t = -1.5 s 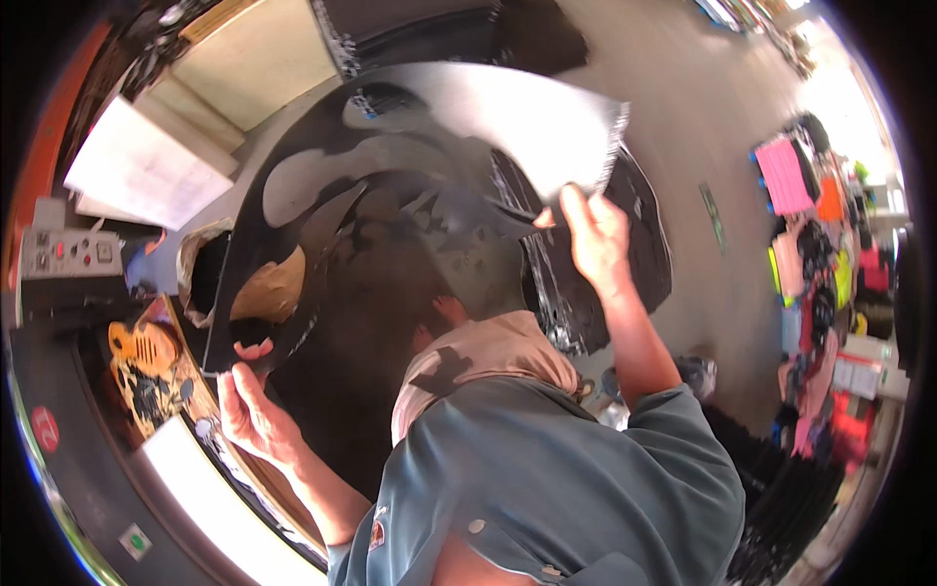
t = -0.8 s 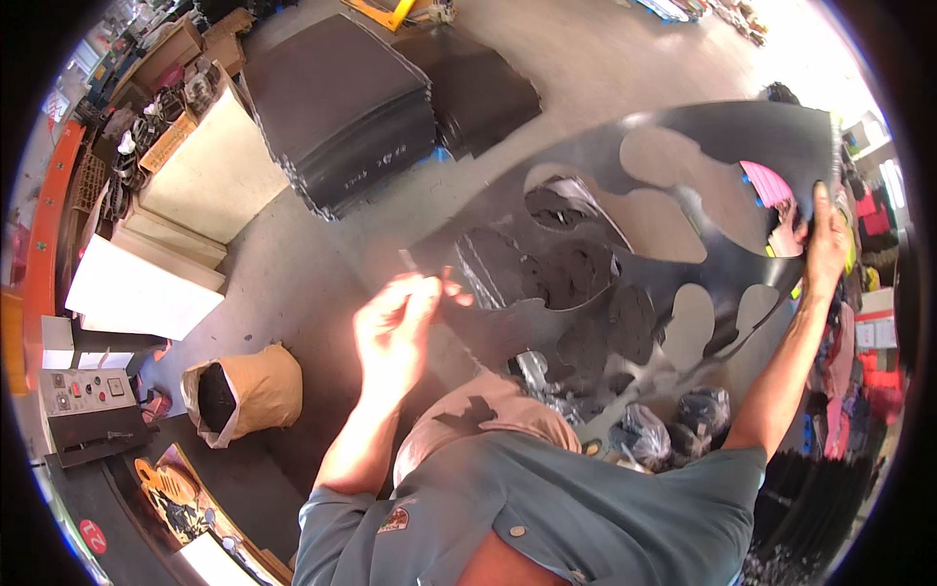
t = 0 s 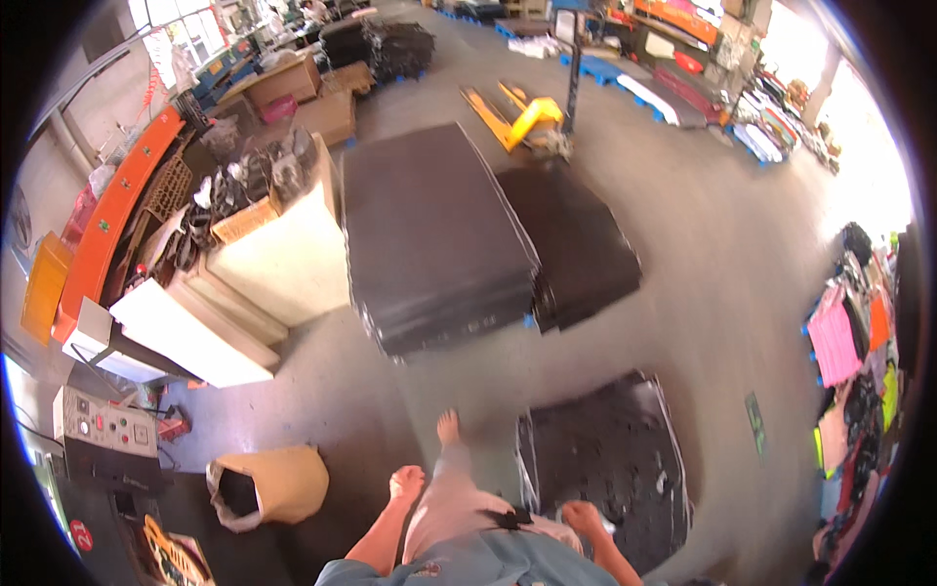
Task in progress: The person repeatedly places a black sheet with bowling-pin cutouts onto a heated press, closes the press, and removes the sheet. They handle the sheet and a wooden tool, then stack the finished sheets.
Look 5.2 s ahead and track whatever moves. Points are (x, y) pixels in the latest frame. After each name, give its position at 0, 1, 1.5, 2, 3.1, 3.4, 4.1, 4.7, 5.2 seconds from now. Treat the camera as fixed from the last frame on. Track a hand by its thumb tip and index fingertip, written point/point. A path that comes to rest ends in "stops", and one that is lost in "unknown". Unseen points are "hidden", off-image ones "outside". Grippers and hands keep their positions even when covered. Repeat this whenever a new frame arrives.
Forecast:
plain glossy black sheet: (432, 220) (432, 220) (432, 220) (423, 219) (424, 253) (387, 309) (308, 368) (310, 437) (308, 533)
left hand: (418, 468)/(422, 471) (392, 235)/(374, 223) (410, 222)/(386, 211) (415, 223)/(390, 213) (341, 231)/(344, 232) (320, 316)/(324, 320) (316, 453)/(305, 445) (305, 512)/(298, 508) outside
right hand: (567, 507)/(568, 512) (478, 215)/(479, 204) (426, 156)/(433, 143) (419, 144)/(428, 130) (500, 253)/(511, 242) (466, 278)/(463, 264) (261, 254)/(243, 277) (237, 340)/(230, 360) (188, 486)/(195, 494)

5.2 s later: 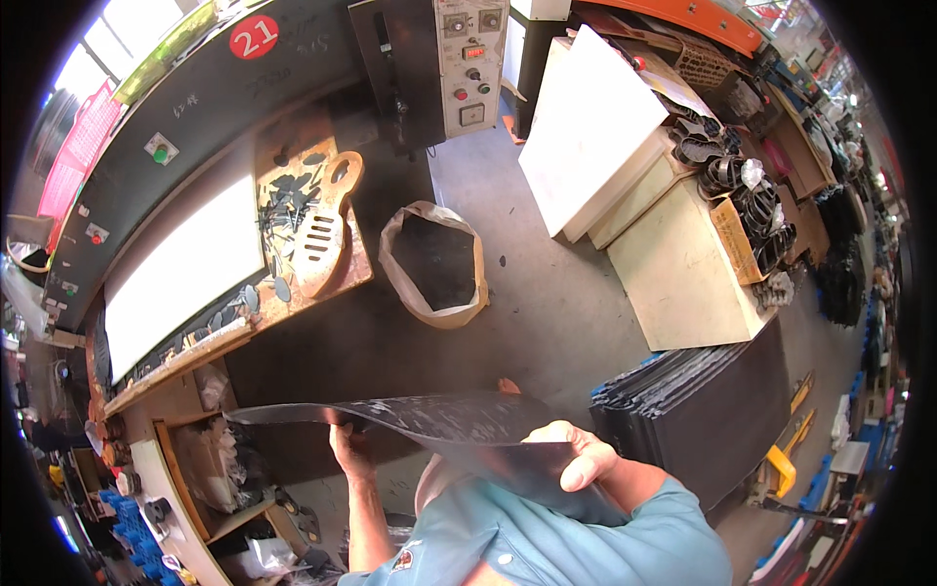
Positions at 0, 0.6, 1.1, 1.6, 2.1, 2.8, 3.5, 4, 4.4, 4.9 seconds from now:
plain glossy black sheet: (447, 429) (372, 370) (333, 339) (170, 363) (169, 313) (158, 302) (176, 299) (176, 266) (190, 267) (231, 263)
left hand: (345, 428)/(340, 398) (259, 409)/(271, 389) (241, 382)/(250, 370) (149, 416)/(156, 407) (163, 389)/(176, 398) (135, 380)/(143, 394) (135, 271)/(135, 274) (141, 274)/(139, 273) (150, 270)/(143, 267) (111, 351)/(106, 354)
right hand: (571, 486)/(555, 484) (426, 356)/(448, 361) (385, 331)/(411, 331) (198, 276)/(215, 246) (262, 244)/(268, 221) (292, 268)/(298, 254) (261, 163)/(287, 146) (272, 162)/(292, 158) (296, 145)/(318, 146) (268, 175)/(278, 163)

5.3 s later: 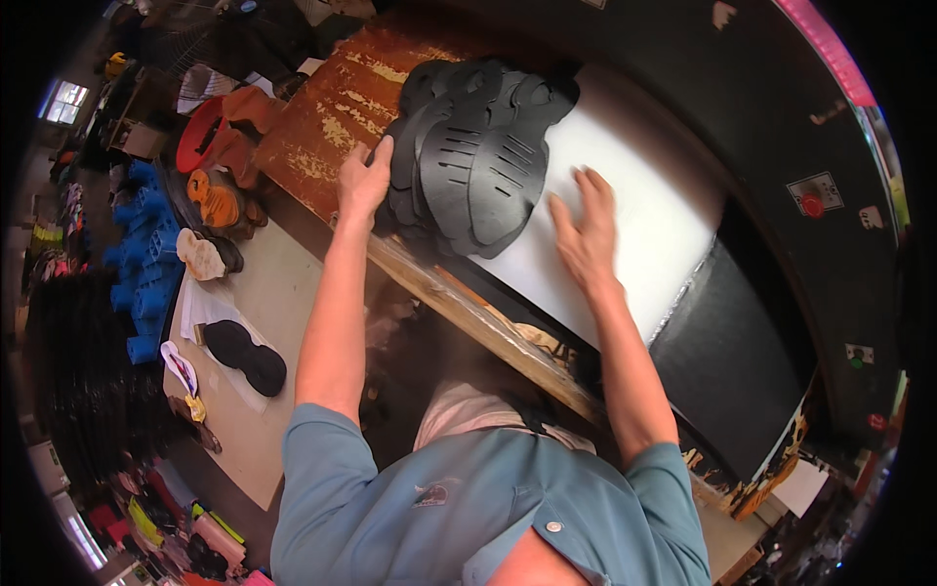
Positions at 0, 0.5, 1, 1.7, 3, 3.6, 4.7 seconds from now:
stack of black slotted cut pieces: (476, 154) (468, 154) (487, 146) (446, 107) (414, 94) (422, 126) (407, 125)
left hand: (391, 142)/(369, 149) (414, 140)/(405, 142) (467, 132)/(452, 119) (431, 148)/(417, 85) (376, 153)/(356, 94) (375, 187)/(362, 106) (384, 201)/(368, 110)
right hand: (556, 202)/(581, 176) (492, 173)/(516, 144) (519, 161)/(537, 136) (453, 166)/(510, 114) (399, 146)/(440, 122) (425, 195)/(418, 142) (446, 168)/(428, 148)

